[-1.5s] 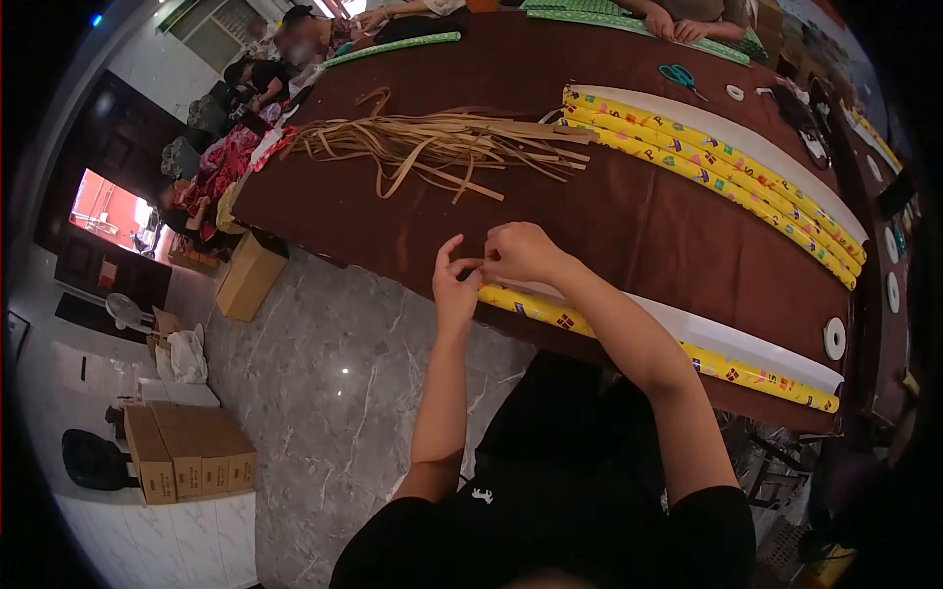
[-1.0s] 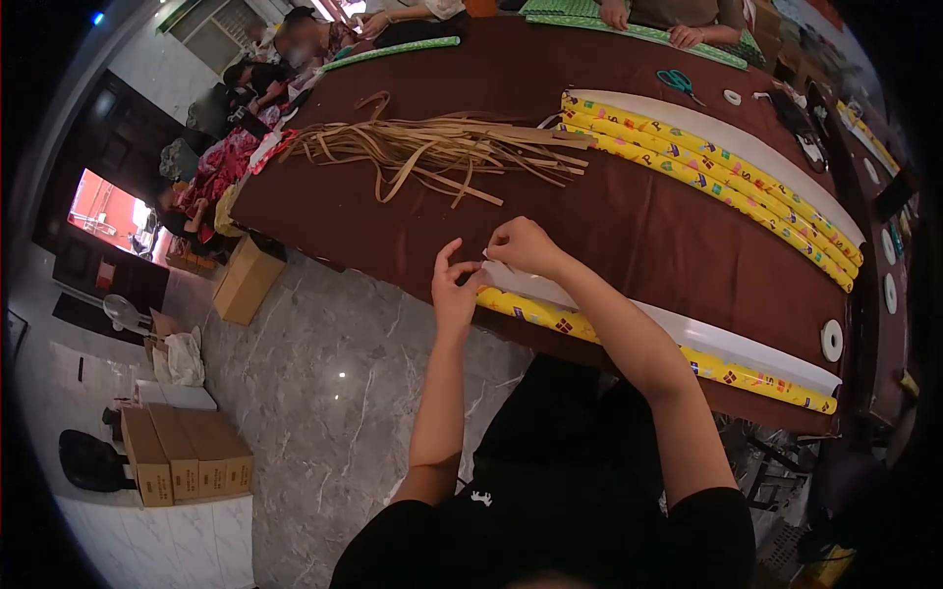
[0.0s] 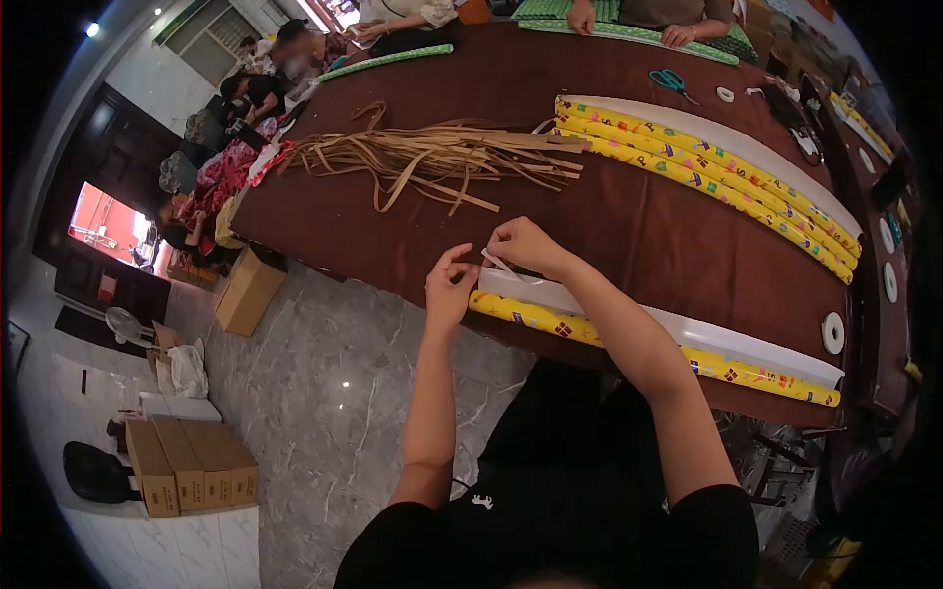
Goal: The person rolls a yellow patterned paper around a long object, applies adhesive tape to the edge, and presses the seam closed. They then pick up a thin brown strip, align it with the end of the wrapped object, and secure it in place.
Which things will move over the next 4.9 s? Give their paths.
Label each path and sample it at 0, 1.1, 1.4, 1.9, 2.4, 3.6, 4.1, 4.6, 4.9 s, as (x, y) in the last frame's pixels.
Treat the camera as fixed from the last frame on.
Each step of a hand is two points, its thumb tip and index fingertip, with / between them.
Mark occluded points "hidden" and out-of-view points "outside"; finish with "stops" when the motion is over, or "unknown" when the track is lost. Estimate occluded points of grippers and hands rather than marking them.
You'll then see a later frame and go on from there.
white tape backing strip: (504, 267) (560, 238) (600, 228) hidden hidden hidden hidden hidden hidden
thin brown paper strip: hidden hidden hidden hidden hidden hidden (404, 171) (414, 169) (425, 155)
left hand: (475, 269)/(468, 245) (620, 340)/(612, 327) (628, 340)/(624, 325) (631, 332)/(623, 326) (630, 334)/(618, 330) (627, 359)/(624, 330) stops
right hand: (487, 250)/(493, 260) (538, 184)/(536, 198) (584, 153)/(577, 167) unknown

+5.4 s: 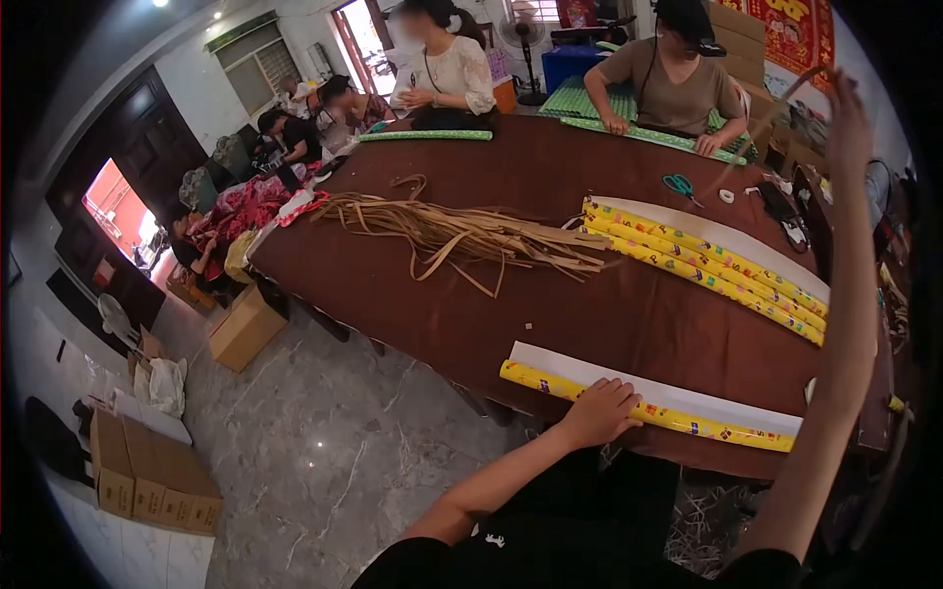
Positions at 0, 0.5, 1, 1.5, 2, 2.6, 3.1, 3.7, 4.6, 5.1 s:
thin brown paper strip: (722, 177) (715, 291) (659, 467) (637, 448) (647, 440) (623, 445) (611, 432) (611, 434) (621, 438) (626, 431)
left hand: (635, 424)/(637, 398) (638, 422)/(638, 396) (638, 421)/(642, 394) (629, 422)/(638, 394) (560, 385)/(556, 371) (504, 352)/(497, 344) (507, 345)/(502, 341) (509, 347)/(506, 342) (509, 346)/(507, 341) (567, 372)/(567, 362)
right hand: (786, 72)/(780, 55) (640, 76)/(631, 70) (579, 340)/(577, 341) (590, 313)/(591, 318) (573, 352)/(576, 345) (564, 378)/(562, 364) (567, 367)/(566, 365) stops

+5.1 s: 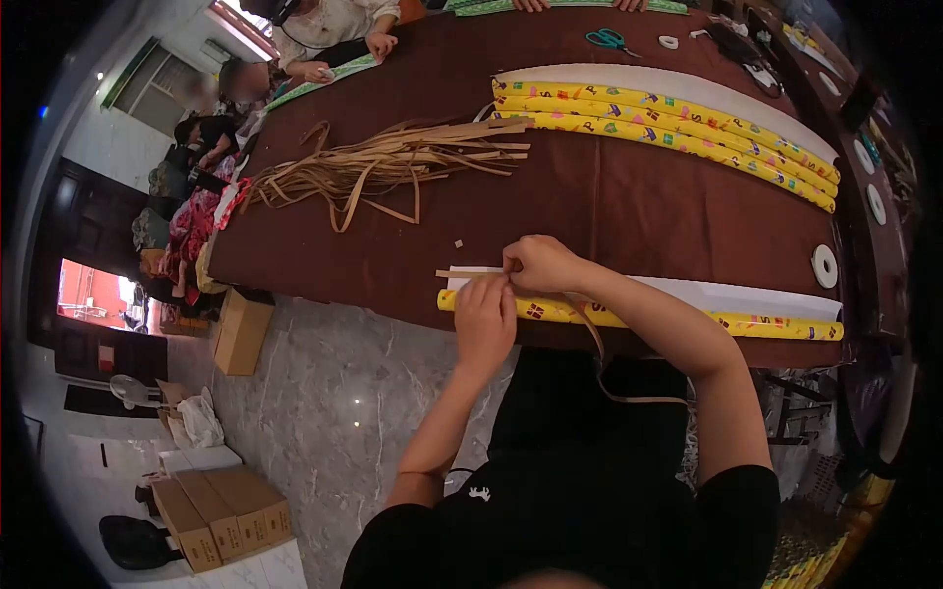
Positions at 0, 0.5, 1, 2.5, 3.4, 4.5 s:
yellow patterned wrapping paper roll: (645, 317) (644, 313) (639, 316) (658, 316) (712, 319) (718, 322)
thin brown paper strip: (598, 342) (600, 343) (631, 329) (650, 283) (707, 294) (709, 293)
left hand: (507, 289)/(505, 277) (512, 293)/(504, 276) (515, 294)/(509, 276) (520, 299)/(514, 280) (705, 329)/(706, 301) (703, 330)/(702, 300)
right hand: (513, 280)/(511, 273) (515, 286)/(510, 267) (573, 289)/(574, 269) (722, 292)/(740, 273) (734, 295)/(755, 281) (830, 306)/(835, 311)

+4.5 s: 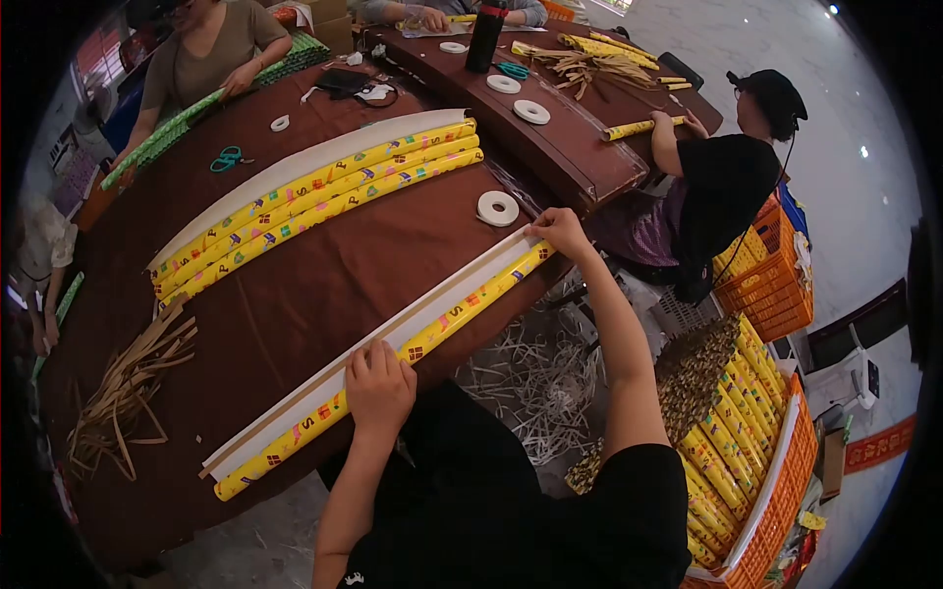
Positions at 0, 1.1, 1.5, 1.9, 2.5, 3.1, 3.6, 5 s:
yellow patterned wrapping paper roll: (410, 348) (417, 346) (416, 347) (415, 348) (410, 350) (407, 359) (405, 360) (369, 382)
left hand: (402, 364)/(382, 344) (402, 366)/(384, 346) (403, 365)/(385, 344) (402, 365)/(384, 345) (404, 367)/(388, 343) (406, 370)/(394, 349) (406, 381)/(396, 361) (367, 400)/(357, 404)
right hand: (527, 230)/(536, 229) (532, 229)/(532, 224) (532, 229)/(531, 226) (533, 226)/(533, 222) (537, 226)/(540, 213) (394, 340)/(377, 319) (397, 345)/(395, 329) (381, 373)/(368, 373)

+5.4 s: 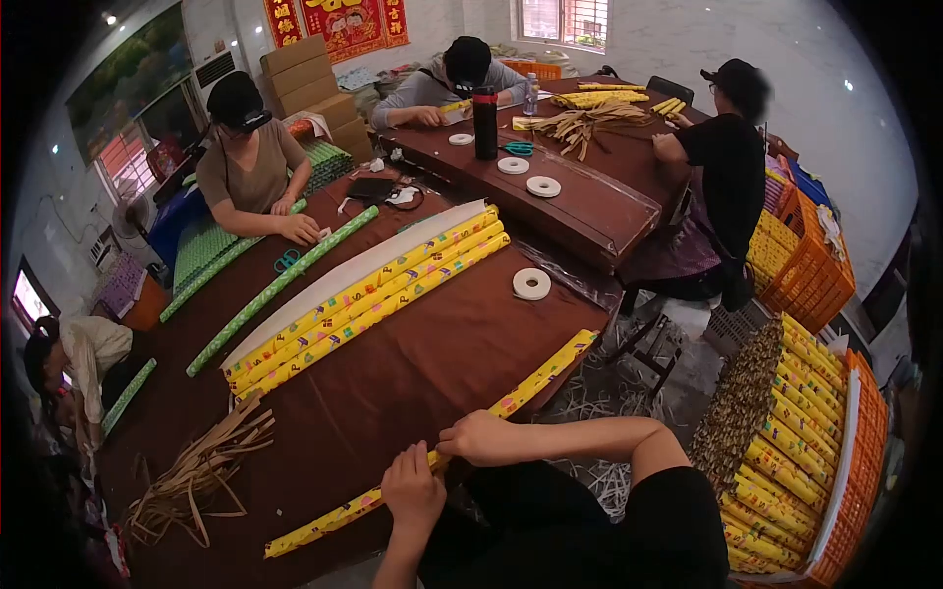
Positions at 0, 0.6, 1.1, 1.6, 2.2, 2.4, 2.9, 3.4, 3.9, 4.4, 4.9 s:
right hand: (457, 454)/(448, 450) (449, 463)/(431, 449) (457, 469)/(431, 448) (584, 333)/(584, 325) (577, 337)/(578, 331) stops

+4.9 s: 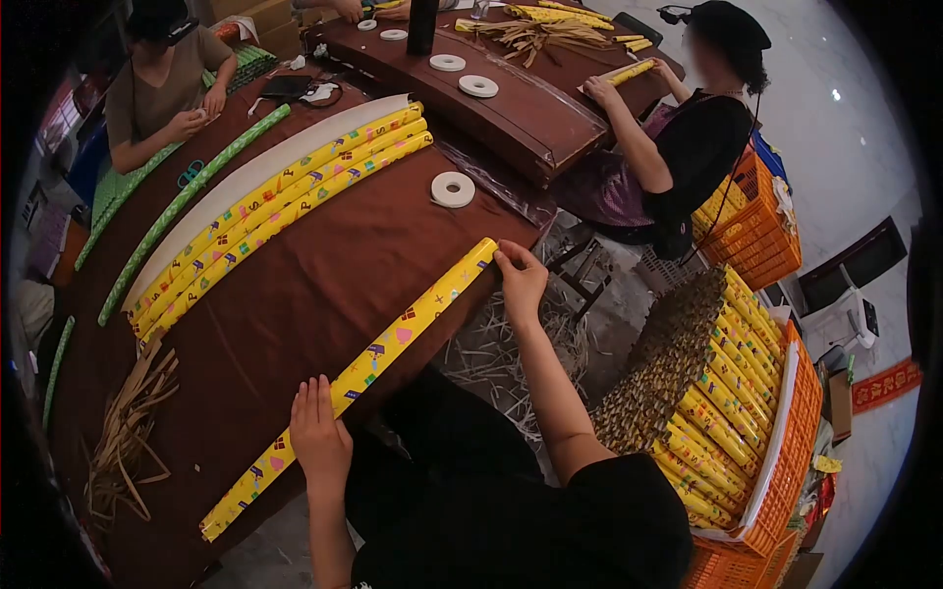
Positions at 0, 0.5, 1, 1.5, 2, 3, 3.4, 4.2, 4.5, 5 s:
yellow patterned wrapping paper roll: (355, 378) (354, 378) (347, 380) (333, 391) (334, 388) (328, 390) (336, 381) (345, 373) (342, 377) (308, 411)
left hand: (328, 416)/(321, 379) (327, 416)/(320, 380) (325, 413)/(316, 375) (334, 400)/(308, 367) (337, 401)/(308, 365) (325, 396)/(305, 366) stops
right hand: (498, 250)/(499, 245) (499, 252)/(499, 247) (500, 240)/(509, 232) (498, 236)/(518, 223) (493, 235)/(515, 225) (341, 435)/(308, 385) (417, 349)/(408, 290) (373, 397)/(355, 341) (470, 279)/(485, 233) (352, 352)/(351, 333)

